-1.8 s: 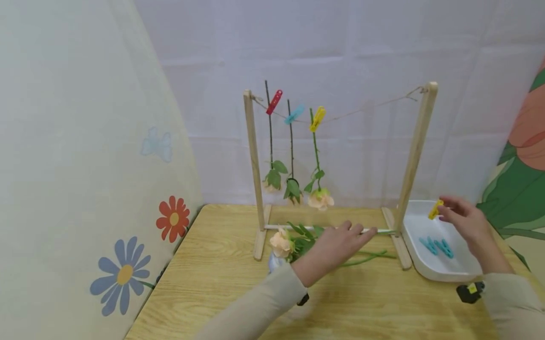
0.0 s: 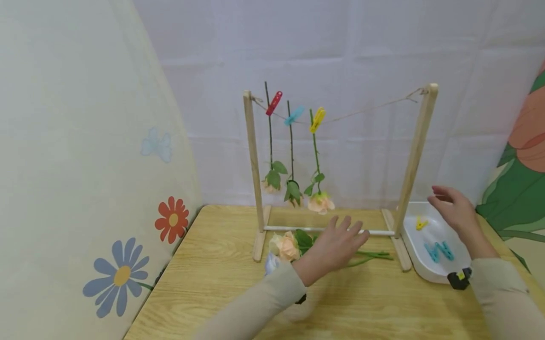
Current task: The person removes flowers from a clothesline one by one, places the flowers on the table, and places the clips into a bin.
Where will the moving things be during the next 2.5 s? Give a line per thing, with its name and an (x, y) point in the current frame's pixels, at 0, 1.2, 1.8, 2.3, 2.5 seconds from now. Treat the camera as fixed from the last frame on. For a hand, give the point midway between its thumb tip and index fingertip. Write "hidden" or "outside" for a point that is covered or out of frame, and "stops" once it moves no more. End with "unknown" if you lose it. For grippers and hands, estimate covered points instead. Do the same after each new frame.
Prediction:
left hand: (343, 239) (308, 188) (292, 162) (292, 149) (293, 147)
right hand: (411, 189) (396, 145) (359, 129) (341, 118) (332, 116)

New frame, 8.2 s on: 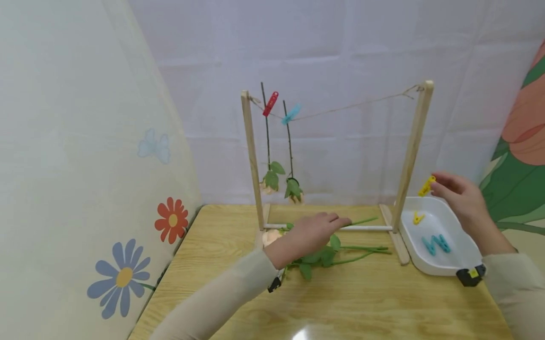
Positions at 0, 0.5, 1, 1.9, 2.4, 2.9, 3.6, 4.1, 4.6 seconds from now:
yellow clothespin: (427, 186) (430, 196) (433, 200) (427, 227) (427, 227) (427, 227) (427, 227) hidden hidden
peach rose with green stem: (311, 231) (310, 237) (307, 241) (314, 247) (328, 272) (324, 305) stops
left hand: (322, 225) (328, 235) (331, 242) (335, 255) (329, 244) (311, 221) (283, 178) (272, 157) (269, 146)
right hand: (410, 180) (412, 187) (414, 191) (421, 197) (423, 183) (410, 159) (377, 138) (355, 128) (340, 119)

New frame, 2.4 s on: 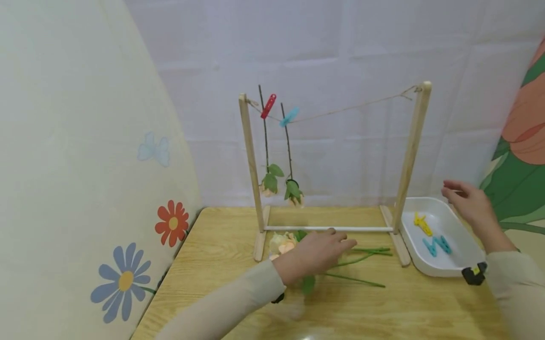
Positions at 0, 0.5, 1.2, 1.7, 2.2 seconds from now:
peach rose with green stem: (328, 275) (324, 308) stops
left hand: (329, 246) (311, 223) (282, 181) (270, 159) (268, 149)
right hand: (423, 184) (409, 159) (375, 139) (353, 130) (337, 121)

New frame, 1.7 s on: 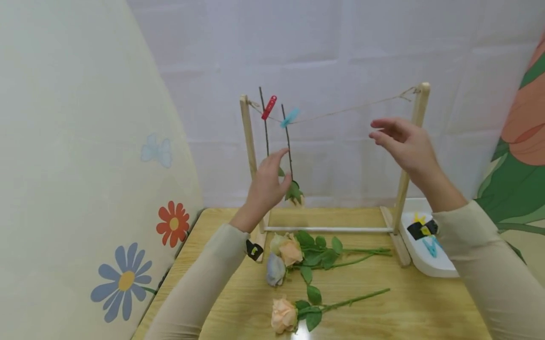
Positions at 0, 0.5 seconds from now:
right hand: (353, 131) (337, 122)

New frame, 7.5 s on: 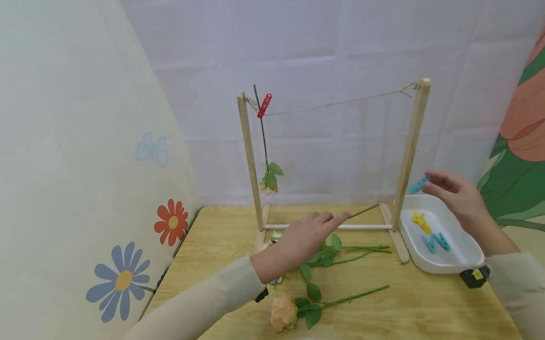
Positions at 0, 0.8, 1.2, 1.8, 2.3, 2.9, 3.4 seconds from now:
light blue clothespin: (418, 185) (427, 198) (427, 203) (425, 210) (411, 226) stops
peach rose with brown stem: (322, 230) (328, 250) (332, 260) (327, 270) (326, 279) (317, 283) (317, 283)
left hand: (315, 221) (327, 244) (331, 255) (334, 265) (333, 262) (308, 228) (288, 202)
right hand: (404, 180) (408, 191) (410, 195) (407, 201) (406, 195) (411, 176) (413, 156)

